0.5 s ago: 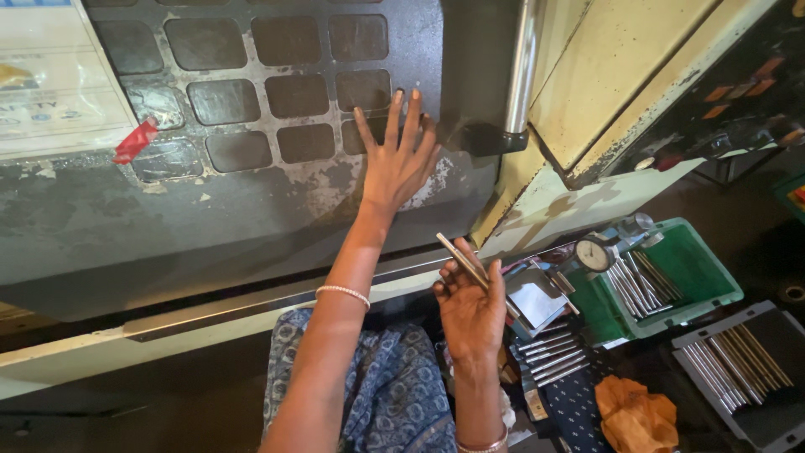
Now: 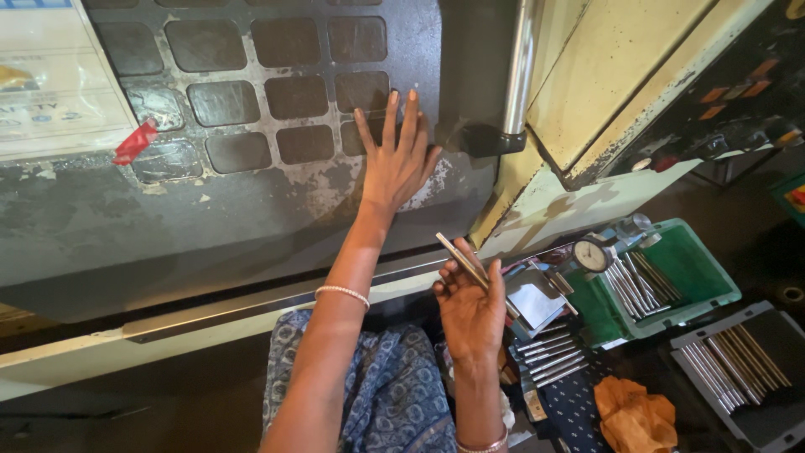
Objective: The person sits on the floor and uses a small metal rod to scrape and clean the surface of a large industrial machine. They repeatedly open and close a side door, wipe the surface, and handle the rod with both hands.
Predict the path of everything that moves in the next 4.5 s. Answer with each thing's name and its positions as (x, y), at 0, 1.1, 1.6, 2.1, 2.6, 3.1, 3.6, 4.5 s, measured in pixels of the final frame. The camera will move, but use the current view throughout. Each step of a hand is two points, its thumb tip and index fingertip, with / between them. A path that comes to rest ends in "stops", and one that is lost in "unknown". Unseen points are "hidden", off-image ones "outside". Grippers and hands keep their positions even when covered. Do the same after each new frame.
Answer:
grey sliding machine door with window grid and steel handle: (270, 138) (270, 138) (270, 138) (270, 138) (270, 138) (270, 138) (270, 138) (216, 148)
small steel rod: (473, 269) (474, 271) (476, 271) (477, 270) (476, 269) (481, 272) (517, 268) (499, 265)
left hand: (437, 147)/(421, 116) (424, 159)/(425, 149) (435, 147)/(426, 101) (437, 147)/(426, 102) (437, 146)/(433, 102) (434, 148)/(431, 105) (543, 70)/(502, 57) (486, 79)/(461, 72)
right hand: (500, 264)/(459, 242) (503, 265)/(461, 243) (504, 266)/(463, 243) (505, 265)/(464, 242) (506, 264)/(464, 241) (511, 268)/(469, 244) (550, 268)/(504, 238) (530, 261)/(487, 236)

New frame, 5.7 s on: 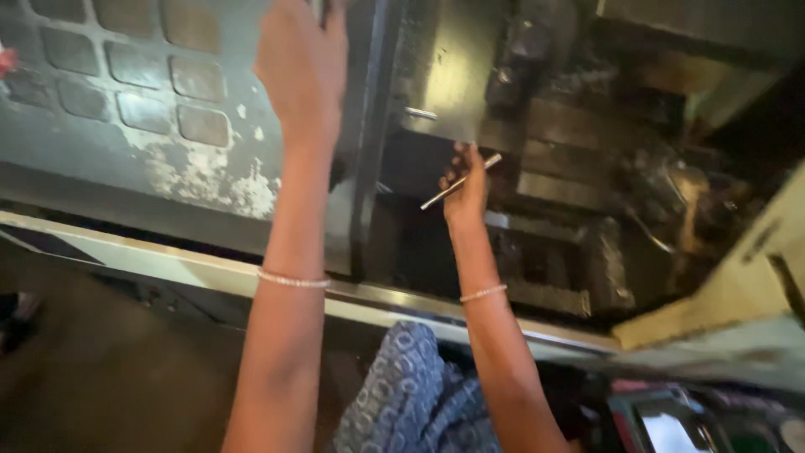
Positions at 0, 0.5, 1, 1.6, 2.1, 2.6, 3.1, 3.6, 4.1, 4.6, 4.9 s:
grey sliding machine door with window grid and steel handle: (113, 107) (112, 101) (110, 101) (112, 101) (111, 102) (111, 101) (111, 101) (110, 102) (132, 114) (278, 137) (396, 161)
small steel rod: (460, 182) (427, 135) (422, 136) (423, 114) (422, 113) (420, 112) (420, 113) (423, 118) (423, 118) hidden hidden
small steel rod: (420, 115) (420, 115) (438, 118) (446, 132) (447, 126) (446, 126) (446, 129) (452, 225) (534, 325) (580, 366) (664, 392)
left hand: outside outside outside outside outside/(300, 3) outside outside (334, 73)/(316, 53) (350, 116)/(334, 121) (549, 159)/(528, 147) (702, 193)/(666, 178)
right hand: (478, 136)/(458, 140) (459, 89)/(444, 92) (473, 86)/(441, 93) (443, 95)/(450, 97) (432, 102)/(437, 102) (432, 103)/(437, 101) (430, 100)/(438, 97) (450, 180)/(452, 183) (545, 274)/(527, 267) (605, 310)/(589, 319) (677, 342)/(668, 330)

